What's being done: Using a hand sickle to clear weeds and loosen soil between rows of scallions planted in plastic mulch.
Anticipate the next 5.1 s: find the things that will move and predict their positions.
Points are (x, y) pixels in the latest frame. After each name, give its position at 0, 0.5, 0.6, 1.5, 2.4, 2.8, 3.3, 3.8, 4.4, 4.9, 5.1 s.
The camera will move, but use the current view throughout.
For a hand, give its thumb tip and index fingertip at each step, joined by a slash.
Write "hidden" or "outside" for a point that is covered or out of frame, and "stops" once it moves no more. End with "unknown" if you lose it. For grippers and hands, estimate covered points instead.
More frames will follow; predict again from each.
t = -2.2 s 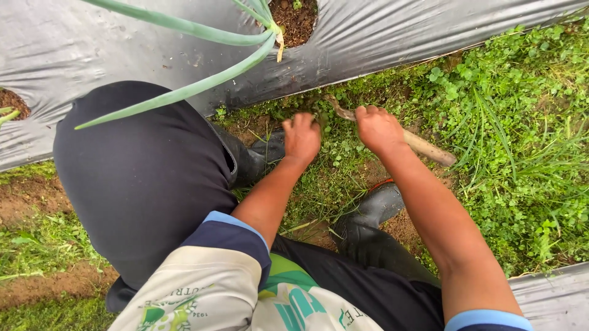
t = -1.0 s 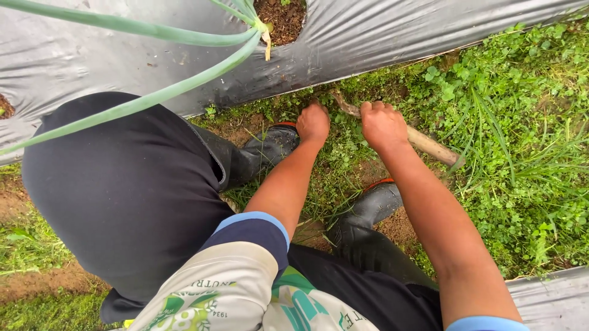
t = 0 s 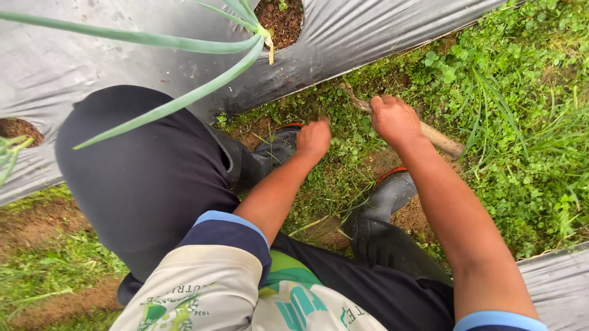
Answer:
hand sickle with wooden handle: (398, 120) (419, 149) (410, 159) (385, 157) (370, 150) (370, 149) (366, 148) (368, 147) (397, 156) (388, 183) (396, 180)
left hand: (327, 132)/(326, 133) (302, 112)/(301, 113) (300, 105)/(294, 107) (283, 107)/(289, 124) (274, 103)/(278, 106) (288, 120)/(287, 116) (274, 110)/(278, 111) (289, 115)/(297, 102) (319, 136)/(324, 130) (340, 139)/(367, 124) (348, 121)/(398, 120)
right hand: (375, 110)/(380, 113) (398, 138)/(404, 138) (388, 150)/(396, 150) (375, 157)/(381, 175) (359, 156)/(365, 171) (361, 155)/(365, 171) (358, 155)/(362, 167) (360, 151)/(363, 164) (393, 144)/(388, 153) (395, 173)/(383, 172) (403, 174)/(390, 170)

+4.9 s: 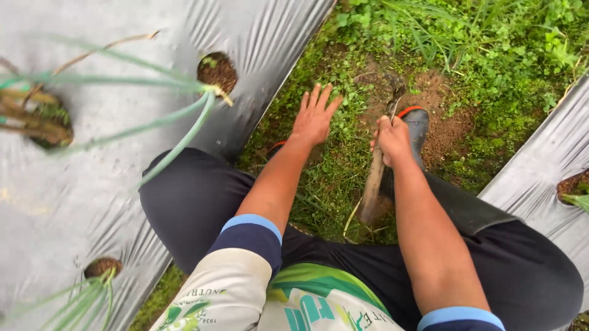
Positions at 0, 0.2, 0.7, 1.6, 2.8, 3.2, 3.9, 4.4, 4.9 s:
hand sickle with wooden handle: (387, 129) (392, 123) (386, 123) (360, 138) (376, 119) (380, 118) (349, 136) (348, 132) (341, 133)
left hand: (326, 123)/(337, 98) (323, 107)/(358, 78) (329, 130)/(335, 126) (324, 161)/(334, 151) (330, 83)/(325, 73) (330, 102)/(331, 105) (324, 122)/(296, 104) (294, 112)/(295, 103) (287, 115)/(287, 108)
right hand: (385, 118)/(377, 124) (393, 114)/(382, 119) (389, 109)/(379, 113) (360, 122)/(352, 129) (378, 111)/(367, 115) (382, 109)/(371, 113) (349, 124)/(341, 130) (351, 119)/(342, 126) (338, 123)/(333, 131)

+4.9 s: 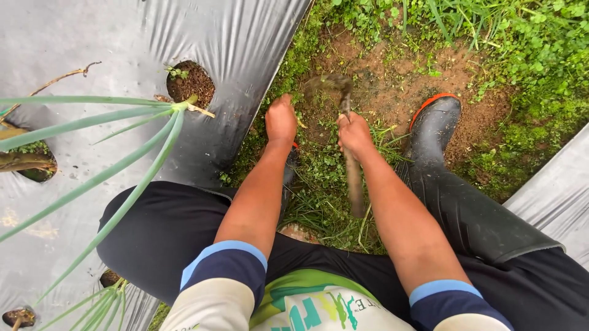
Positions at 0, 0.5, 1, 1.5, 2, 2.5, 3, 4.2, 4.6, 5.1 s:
hand sickle with wooden handle: (348, 129) (335, 127) (341, 127) (341, 123) (334, 129) (341, 128) (334, 129) (329, 140) (327, 141) (328, 145)
left hand: (290, 108)/(290, 100) (292, 114)/(292, 107) (301, 128)/(305, 121) (305, 123)/(286, 107) (295, 125)/(297, 119) (313, 133)/(297, 119) (303, 132)/(304, 125) (296, 137)/(283, 128) (300, 139)/(292, 133) (302, 142)/(295, 135)
right hand: (344, 118)/(339, 126) (328, 120)/(331, 124) (335, 121)/(332, 126) (341, 112)/(333, 120) (327, 120)/(324, 128) (333, 120)/(333, 129) (330, 119)/(325, 127) (319, 132)/(319, 142) (318, 130)/(317, 139) (317, 138)/(319, 146)

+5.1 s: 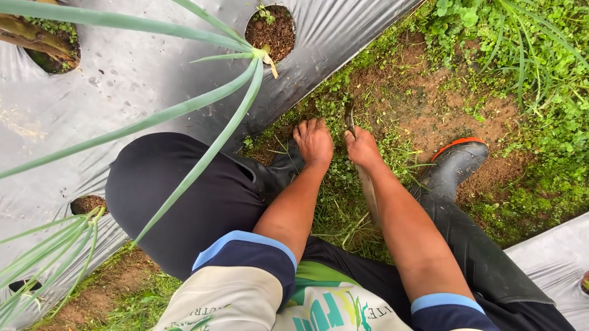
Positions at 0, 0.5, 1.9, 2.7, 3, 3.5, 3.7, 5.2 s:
hand sickle with wooden handle: (355, 143) (388, 165) (403, 239) (387, 233) (378, 227) (364, 223) (366, 226) (402, 261)
left hand: (326, 130)/(322, 121) (363, 151)/(363, 138) (343, 152)/(352, 140) (362, 164)/(371, 156) (381, 174)/(388, 162) (387, 180)/(396, 172) (385, 178)/(392, 171) (364, 168)/(360, 159)
right hand: (348, 133)/(345, 141) (381, 153)/(379, 161) (411, 221)/(422, 215) (397, 217)/(403, 213) (382, 212)/(394, 206) (368, 208)/(378, 203) (370, 215)/(379, 209) (416, 248)/(430, 236)

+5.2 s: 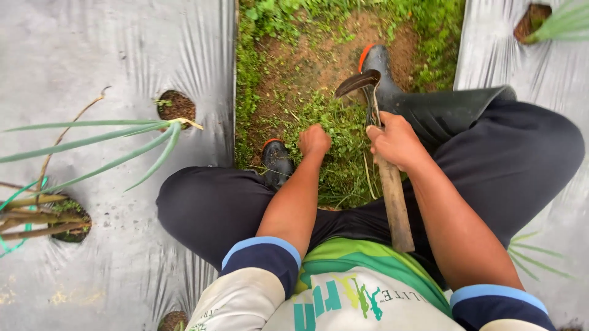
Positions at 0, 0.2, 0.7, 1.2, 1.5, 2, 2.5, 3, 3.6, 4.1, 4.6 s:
hand sickle with wooden handle: (380, 147) (381, 141) (397, 162) (358, 63) (366, 17) hidden hidden hidden hidden hidden hidden
left hand: (327, 135)/(321, 134) (333, 127)/(324, 131) (325, 156)/(344, 141) (340, 101)/(341, 105) (359, 108)/(347, 112) outside unknown
right hand: (372, 128)/(379, 117) (367, 125)/(365, 115) (376, 148)/(383, 115) (352, 72)/(324, 62) (375, 24)/(339, 36) unknown

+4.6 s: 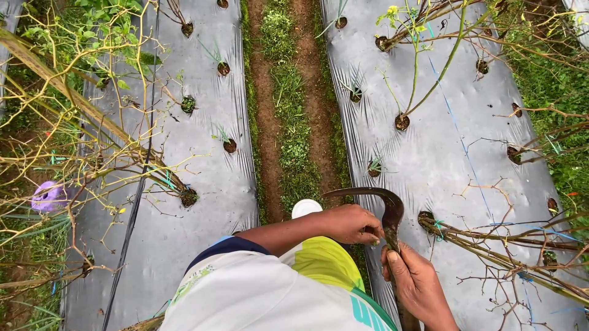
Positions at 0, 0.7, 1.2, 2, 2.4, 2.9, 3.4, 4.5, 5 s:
hand sickle with wooden handle: (392, 240) (392, 239) (389, 239) (388, 239) (387, 240) (385, 242) (384, 241) (382, 242) (389, 252)
left hand: (375, 242)/(380, 238) (375, 243)/(380, 239) (373, 243)/(378, 238) (373, 243)/(378, 239) (372, 244)/(378, 240) (371, 246)/(376, 242) (370, 246)/(375, 243) (370, 247)/(375, 243) (375, 255)/(380, 251)
right hand: (391, 253)/(384, 264) (392, 253)/(384, 264) (388, 252)/(381, 263) (388, 253)/(380, 262) (387, 253)/(380, 264) (383, 255)/(376, 265) (382, 254)/(375, 264) (380, 254)/(374, 265) (386, 265)/(379, 273)

